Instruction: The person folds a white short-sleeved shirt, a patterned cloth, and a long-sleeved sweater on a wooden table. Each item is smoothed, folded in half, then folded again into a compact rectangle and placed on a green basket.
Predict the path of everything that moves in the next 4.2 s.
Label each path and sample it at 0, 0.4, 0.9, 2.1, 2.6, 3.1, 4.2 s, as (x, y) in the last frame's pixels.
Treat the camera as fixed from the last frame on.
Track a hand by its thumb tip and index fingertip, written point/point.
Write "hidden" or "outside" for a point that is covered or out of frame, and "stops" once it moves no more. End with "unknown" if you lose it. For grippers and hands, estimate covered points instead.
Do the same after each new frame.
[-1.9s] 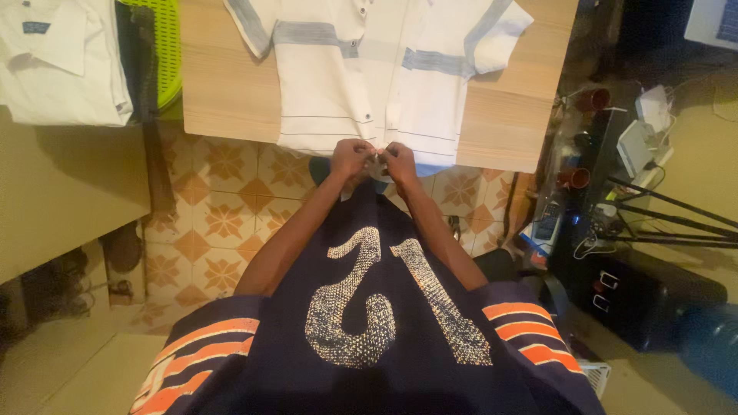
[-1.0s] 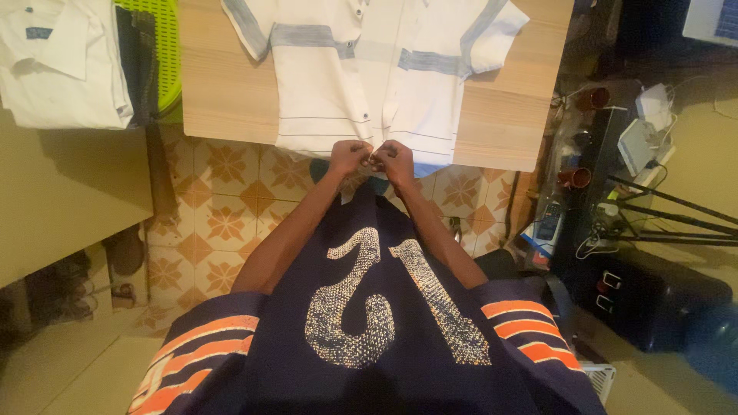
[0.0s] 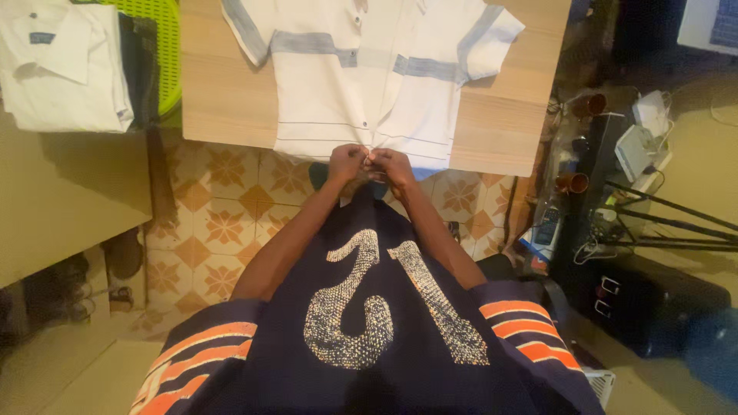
white short-sleeved shirt with blue stripe: (374, 70) (374, 67) (369, 65) (359, 64) (360, 61) stops
left hand: (367, 149)/(367, 153) (363, 134)/(360, 132) (360, 121)/(354, 119) (356, 120)/(357, 123) stops
right hand: (372, 155)/(370, 157) (387, 133)/(384, 137) (375, 122)/(379, 127) (367, 122)/(364, 126) (361, 120)/(364, 130) (362, 117)/(362, 122) (370, 120)/(363, 126)

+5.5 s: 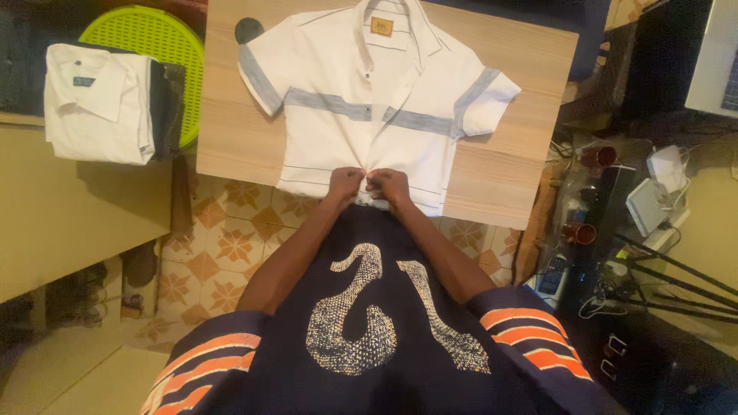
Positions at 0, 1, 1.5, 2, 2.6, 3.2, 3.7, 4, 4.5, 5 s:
white short-sleeved shirt with blue stripe: (375, 120) (378, 125) (387, 108) (391, 115) (390, 113) (385, 120) stops
left hand: (364, 171)/(365, 177) (370, 133)/(368, 130) (380, 101)/(380, 98) (390, 107)/(390, 110) (391, 103)/(390, 106) (386, 110)/(384, 115) (384, 97)/(378, 90) (389, 91)/(386, 84) (385, 87)/(383, 91) (396, 86)/(397, 89)
right hand: (371, 175)/(369, 176) (396, 131)/(391, 134) (399, 104)/(397, 110) (394, 106)/(395, 116) (397, 107)/(396, 108) (390, 114)/(389, 118) (411, 98)/(405, 100) (404, 86)/(405, 96) (410, 91)/(413, 98) (400, 86)/(403, 95)

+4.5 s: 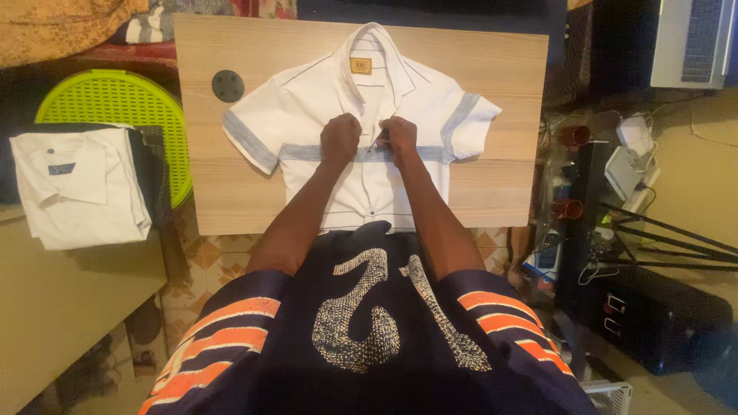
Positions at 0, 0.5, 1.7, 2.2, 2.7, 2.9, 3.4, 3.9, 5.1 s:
white short-sleeved shirt with blue stripe: (367, 157) (366, 157) (365, 155) (365, 152) (355, 152) (358, 145) (364, 126) (395, 134) (351, 149)
left hand: (356, 123)/(355, 127) (367, 119)/(369, 122) (365, 115)/(368, 118) (365, 112)/(365, 109) (266, 106)/(249, 83) (259, 84)/(247, 75) (278, 65)/(271, 58) (383, 141)/(384, 137) (184, 151)/(176, 149)
right hand: (382, 122)/(386, 129) (371, 119)/(375, 128) (367, 117)/(371, 123) (380, 116)/(376, 119) (436, 109)/(460, 85) (456, 91)/(457, 82) (442, 66)/(458, 50) (393, 96)/(397, 71) (517, 124)/(509, 117)

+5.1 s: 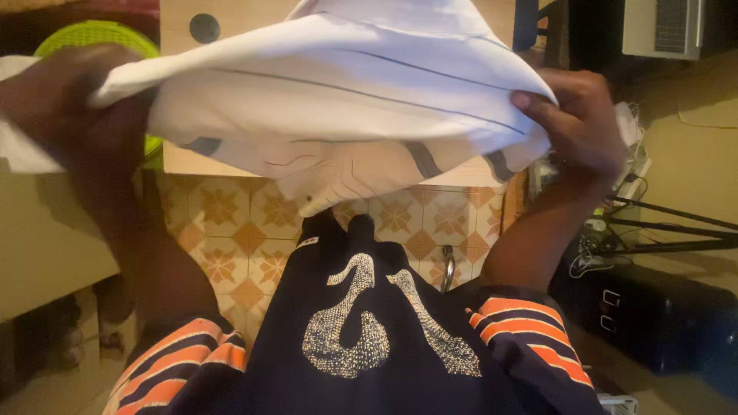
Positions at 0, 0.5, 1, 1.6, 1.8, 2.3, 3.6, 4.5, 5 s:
white short-sleeved shirt with blue stripe: (346, 121) (339, 138) (358, 93) (370, 94) (369, 90) (367, 93) (362, 104) (380, 110) (397, 117)
left hand: (170, 119)/(161, 116) (149, 104)/(138, 92) (247, 3)/outside (269, 48)/(273, 72) (270, 45)/(273, 62) (267, 95)/(271, 106) (278, 190)/(276, 189) (302, 189)/(294, 201) (333, 219)/(322, 211)
right hand: (518, 97)/(509, 92) (550, 59)/(548, 46) (471, 11)/outside (468, 87)/(472, 106) (468, 82)/(475, 92) (478, 88)/(473, 104) (434, 194)/(437, 193) (290, 120)/(294, 115) (284, 111)/(293, 104)

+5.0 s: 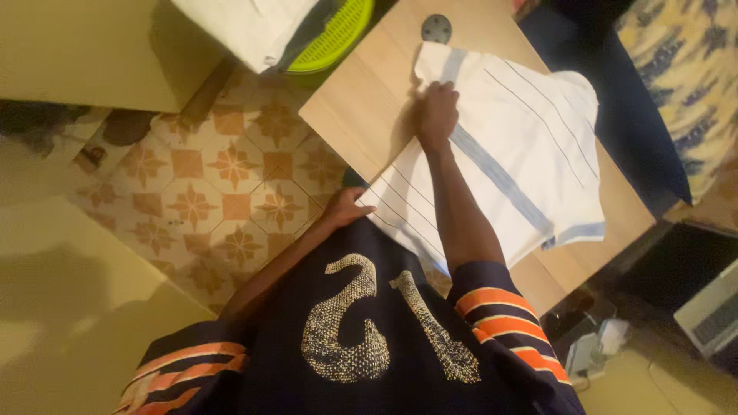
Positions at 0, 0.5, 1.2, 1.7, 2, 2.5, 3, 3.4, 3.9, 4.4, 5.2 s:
white short-sleeved shirt with blue stripe: (490, 175) (500, 169) (485, 166) (481, 155) (478, 151) (487, 141) (489, 131) (480, 126) (465, 123) (453, 117) (439, 105)
left hand: (374, 208)/(368, 193) (390, 245)/(389, 234) (390, 258)/(386, 251) (380, 197)/(378, 177) (371, 195)/(372, 185) (364, 183)/(370, 190) (379, 183)/(382, 185) (360, 178)/(353, 176) (407, 151)/(422, 134) (430, 116)/(438, 104) (475, 9)/(487, 3)
right hand: (420, 93)/(432, 94) (525, 130)/(516, 122) (533, 150)/(532, 144) (496, 155)/(488, 154) (435, 180)/(432, 182) (395, 188)/(393, 185) (376, 199)/(377, 194) (380, 204)/(381, 206) (444, 162)/(440, 162) (481, 101)/(495, 105) (491, 68)/(505, 62)

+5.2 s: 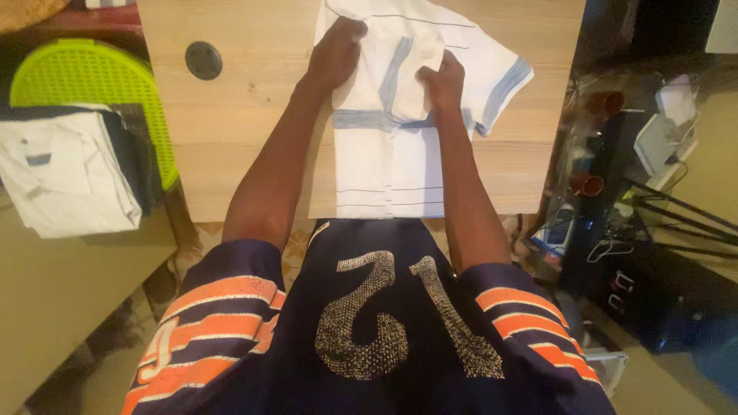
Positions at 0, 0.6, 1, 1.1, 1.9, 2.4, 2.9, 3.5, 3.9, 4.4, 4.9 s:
white short-sleeved shirt with blue stripe: (398, 119) (402, 123) (399, 125) (397, 128) (360, 130) (348, 129) (335, 136) (338, 129) (336, 120) (354, 141) (363, 147)
left hand: (356, 42)/(361, 28) (364, 61)/(353, 41) (371, 113)/(375, 96) (375, 133)/(379, 123) (425, 151)/(438, 109) (368, 97)/(362, 89) (305, 109)/(325, 104) (307, 96)/(327, 88) (313, 94)/(320, 87) (369, 158)/(373, 139) (382, 120)/(418, 108)
right hand: (416, 74)/(424, 52) (360, 148)/(358, 137) (400, 147)/(406, 136) (422, 150)/(435, 139) (383, 220)/(394, 211) (363, 255)/(371, 250) (342, 261)/(349, 256) (333, 255)/(343, 255) (346, 254)/(350, 253) (392, 192)/(401, 173) (388, 148)/(389, 137)

